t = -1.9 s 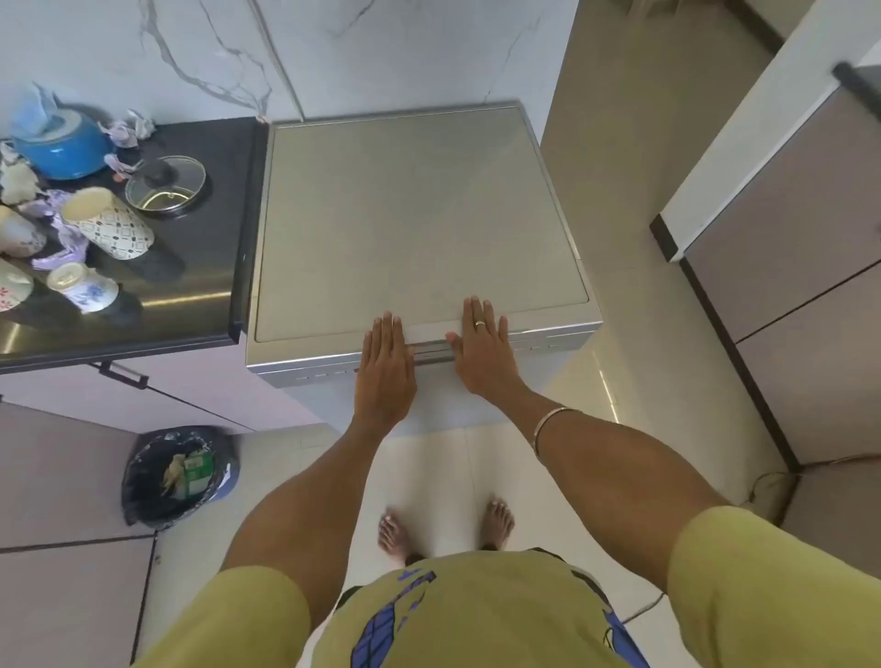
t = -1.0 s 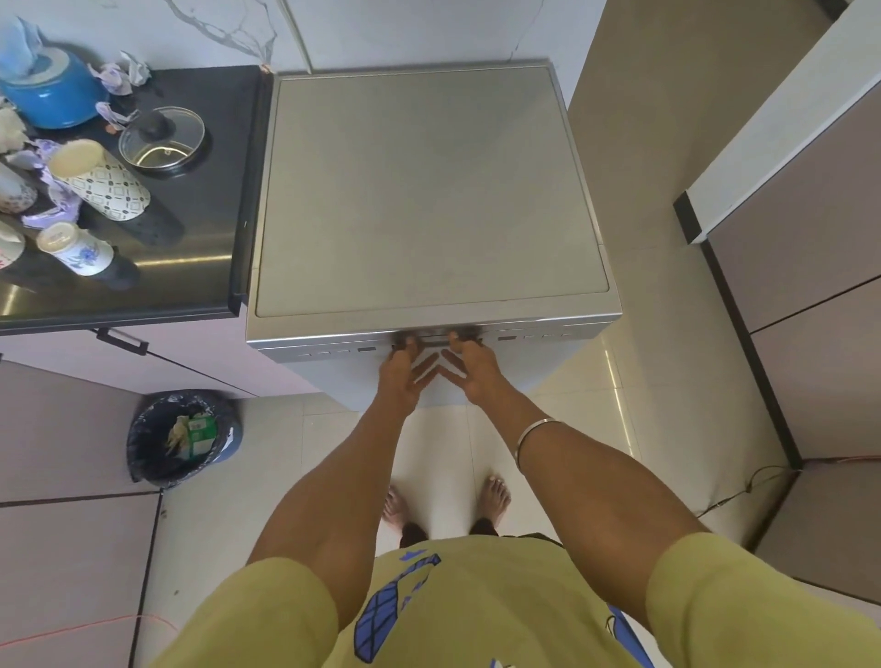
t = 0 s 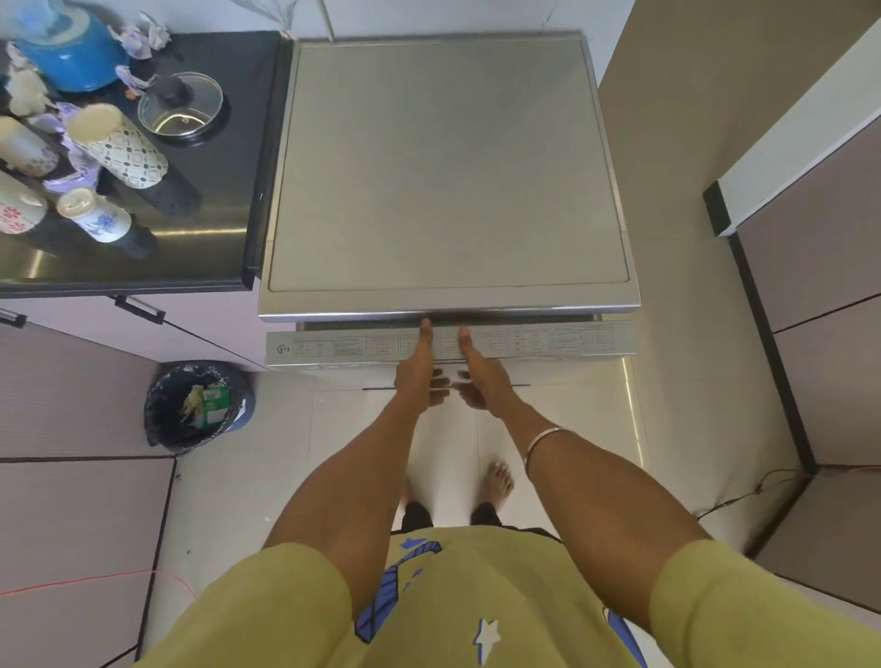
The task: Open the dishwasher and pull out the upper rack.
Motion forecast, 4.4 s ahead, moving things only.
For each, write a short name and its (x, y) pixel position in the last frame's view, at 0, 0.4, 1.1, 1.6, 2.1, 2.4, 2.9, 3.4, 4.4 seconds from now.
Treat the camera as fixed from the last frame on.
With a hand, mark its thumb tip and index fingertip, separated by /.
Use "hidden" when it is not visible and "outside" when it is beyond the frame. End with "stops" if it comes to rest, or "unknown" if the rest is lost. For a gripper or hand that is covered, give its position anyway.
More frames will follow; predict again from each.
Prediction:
stainless steel dishwasher door: (447, 361) (447, 362) (447, 369) (451, 420) (451, 464) (451, 464) (450, 452) (448, 446) (449, 438)
left hand: (429, 320)/(439, 359) (435, 337)/(414, 361) (426, 370)/(414, 345) (435, 461)/(419, 424) (429, 571)/(422, 532) (431, 604)/(425, 565) (437, 611)/(430, 580) (435, 610)/(431, 578) (437, 594)/(428, 570)
right hand: (462, 329)/(453, 371) (457, 346)/(484, 351) (474, 372)/(485, 339) (477, 459)/(487, 422) (482, 573)/(485, 534) (484, 614)/(482, 569) (477, 618)/(477, 583) (470, 613)/(473, 579) (470, 603)/(475, 573)

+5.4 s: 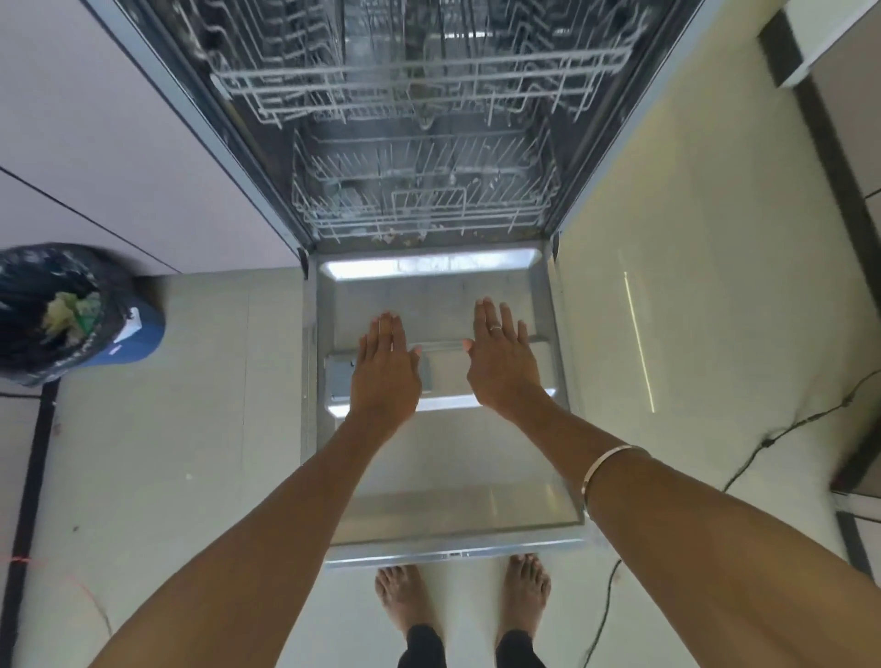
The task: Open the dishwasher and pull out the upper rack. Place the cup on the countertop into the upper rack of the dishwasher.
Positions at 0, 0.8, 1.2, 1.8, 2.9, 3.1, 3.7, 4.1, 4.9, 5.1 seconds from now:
upper wire dishwasher rack: (420, 48) (420, 48) (417, 11) (419, 45) (431, 142) (433, 177) (439, 296) (442, 298) (449, 248) (449, 248)
left hand: (413, 347)/(389, 313) (374, 100)/(379, 12) (382, 111)/(397, 63) (405, 144)/(403, 116) (417, 317)/(419, 305) (415, 360)/(423, 361) (417, 521)/(431, 520) (429, 514)/(436, 503) (406, 631)/(362, 530) outside/(327, 612)
right hand: (471, 341)/(485, 299) (476, 137)/(478, 56) (476, 94)/(465, 54) (469, 123)/(455, 110) (492, 304)/(480, 288) (497, 351)/(479, 334) (526, 511)/(494, 501) (521, 509)/(501, 502) (547, 622)/(581, 514) outside/(633, 588)

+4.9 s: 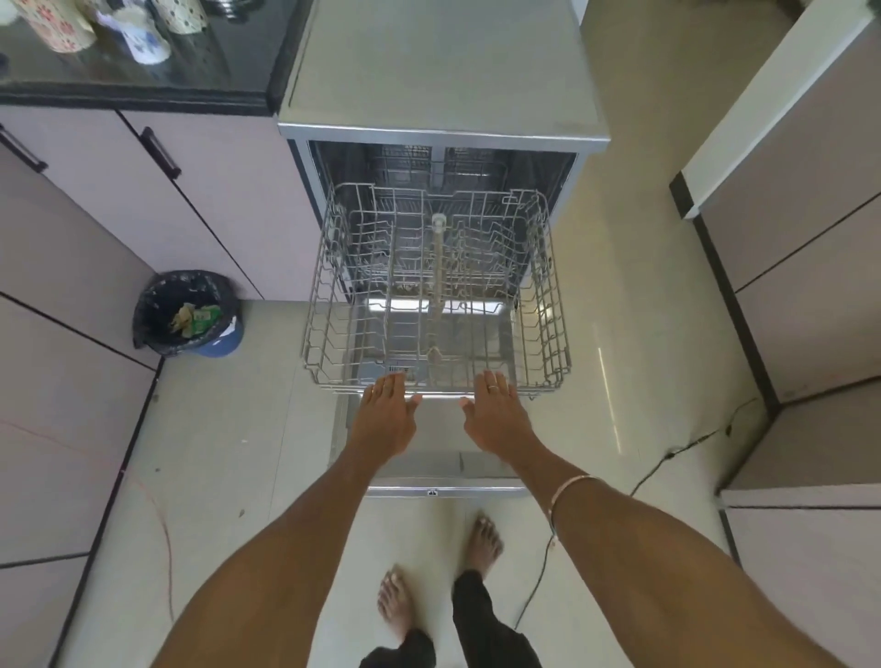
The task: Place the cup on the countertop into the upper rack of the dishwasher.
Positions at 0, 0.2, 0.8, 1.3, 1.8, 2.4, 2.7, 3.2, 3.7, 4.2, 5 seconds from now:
red floral mug: (58, 22) (58, 22) (58, 22) (58, 22) (58, 22) (58, 22) (58, 22) (58, 22) (58, 22) (67, 16) (78, 25)
left hand: (413, 396)/(398, 371) (410, 394)/(391, 369) (421, 393)/(402, 369) (382, 356)/(362, 342) (213, 332)/(203, 320) (64, 280)/(67, 269) (61, 234)/(63, 222) (52, 84)/(51, 76) outside outside (56, 2)/outside
right hand: (465, 400)/(483, 372) (467, 401)/(489, 370) (483, 396)/(500, 368) (439, 353)/(451, 324) (285, 332)/(311, 307) (162, 279)/(198, 257) (160, 225)/(192, 202) (142, 90)/(176, 88) outside (100, 23)/outside (119, 33)/(136, 2)

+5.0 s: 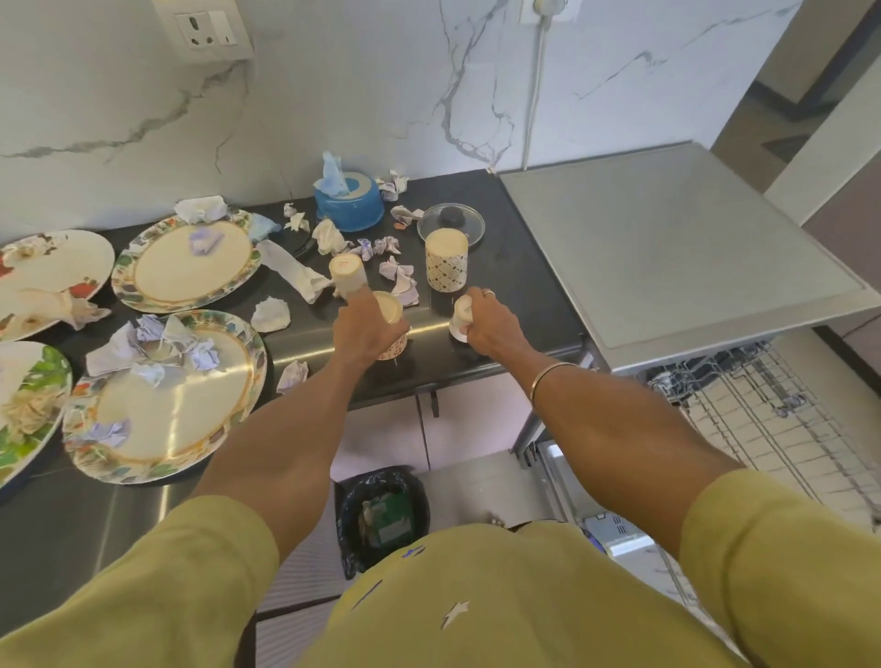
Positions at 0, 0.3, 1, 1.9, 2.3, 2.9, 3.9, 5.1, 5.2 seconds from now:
red floral mug: (387, 324) (427, 337) (551, 455) (683, 602) (761, 666) outside (786, 512) (666, 440) (656, 439)
small white cup with blue flowers: (463, 318) (501, 342) (630, 464) outside outside outside (866, 512) (673, 395) (656, 394)
left hand: (410, 325)/(368, 297) (452, 343)/(409, 308) (596, 480)/(540, 429) (739, 659)/(677, 561) outside/(763, 624) outside/(876, 631) (847, 530)/(770, 482) (698, 446)/(654, 422) (686, 446)/(640, 422)
right hand: (461, 333)/(468, 300) (505, 359)/(511, 324) (636, 486)/(649, 449) outside outside outside (873, 528)/(866, 490) (673, 408)/(668, 380) (657, 408)/(652, 380)

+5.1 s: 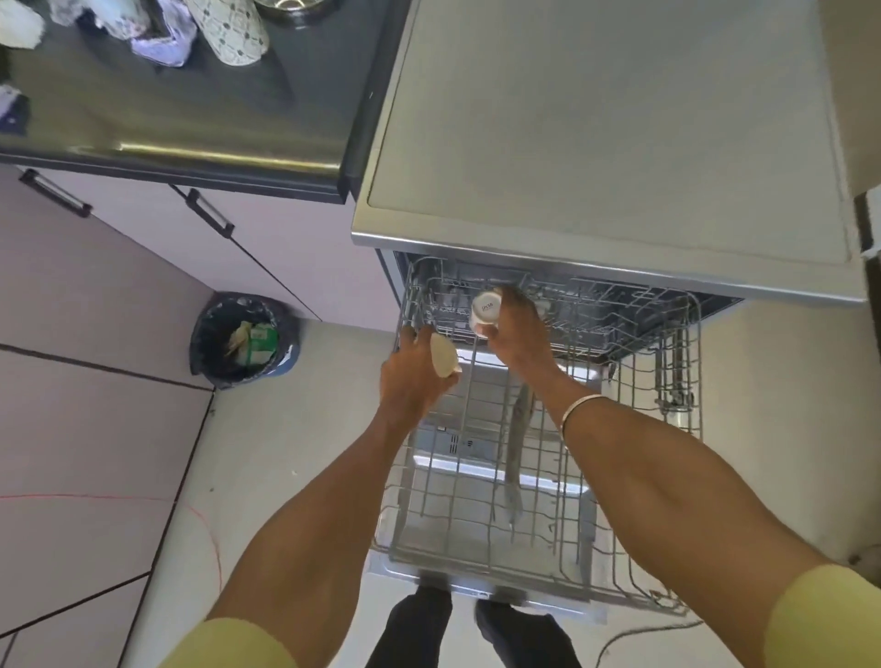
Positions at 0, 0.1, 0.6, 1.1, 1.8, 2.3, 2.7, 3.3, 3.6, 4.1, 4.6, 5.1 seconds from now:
small white cup with blue flowers: (486, 313) (476, 307) (445, 314) (433, 321) stops
left hand: (464, 378)/(431, 330) (461, 374)/(426, 327) (452, 384)/(417, 343) (455, 387)/(417, 331) (450, 376)/(447, 344) (471, 422)/(459, 388) (458, 447)/(437, 406) (315, 496)/(297, 446) (182, 526)/(179, 473) (62, 493)/(75, 444) (63, 334)/(65, 299) (90, 196)/(81, 166)
right hand: (479, 329)/(496, 294) (470, 323)/(486, 290) (439, 337)/(446, 303) (441, 343)/(445, 300) (525, 352)/(512, 330) (544, 419)/(535, 397) (534, 447)/(549, 414) (410, 506)/(435, 469) (305, 539)/(337, 509) (170, 513)/(215, 485) (189, 343)/(229, 337) (170, 169)/(204, 164)

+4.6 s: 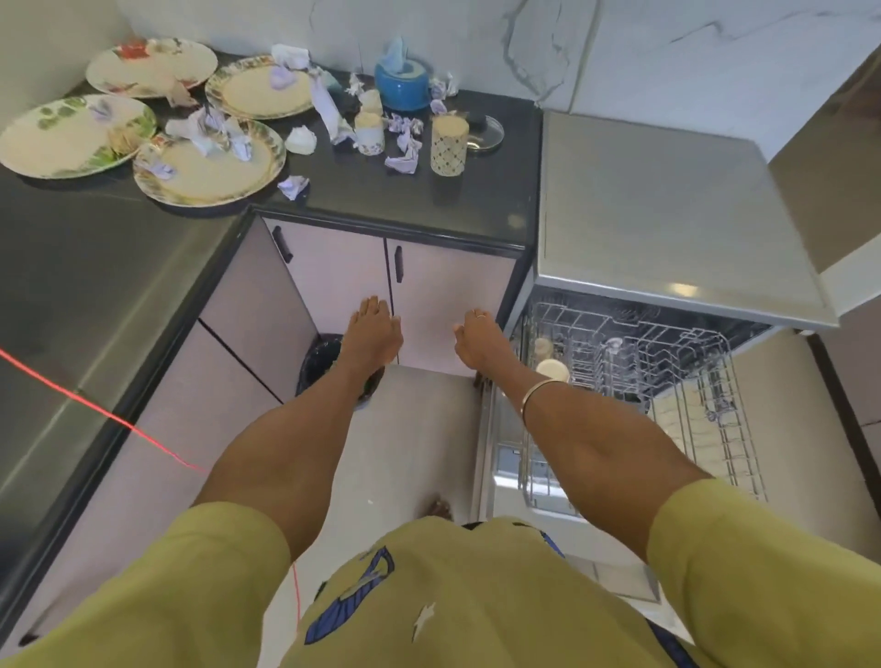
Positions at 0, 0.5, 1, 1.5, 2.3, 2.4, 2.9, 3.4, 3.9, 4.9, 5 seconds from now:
cream mug with black lattice pattern: (449, 146) (449, 146) (449, 146) (445, 144) (448, 147) (449, 149) (461, 160) (479, 220) (481, 285) (514, 473) (530, 490)
small white patterned cup with beige base: (369, 134) (369, 134) (369, 134) (375, 129) (381, 136) (381, 135) (380, 155) (412, 219) (415, 268) (460, 418) (475, 430)
left hand: (392, 318)/(378, 300) (398, 241)/(381, 224) (382, 144)/(370, 130) (376, 132)/(370, 109) (384, 136)/(379, 118) (383, 139)/(379, 117) (380, 158)/(376, 139) (412, 225)/(407, 204) (414, 278)/(411, 249) (454, 430)/(462, 395) (470, 444)/(478, 406)
right hand: (464, 328)/(471, 331) (466, 228)/(474, 228) (453, 145)/(470, 128) (430, 143)/(451, 117) (430, 149)/(448, 118) (432, 152)/(450, 122) (443, 165)/(463, 128) (462, 232)/(480, 193) (460, 301)/(483, 256) (478, 491)/(527, 448) (498, 509)/(546, 463)

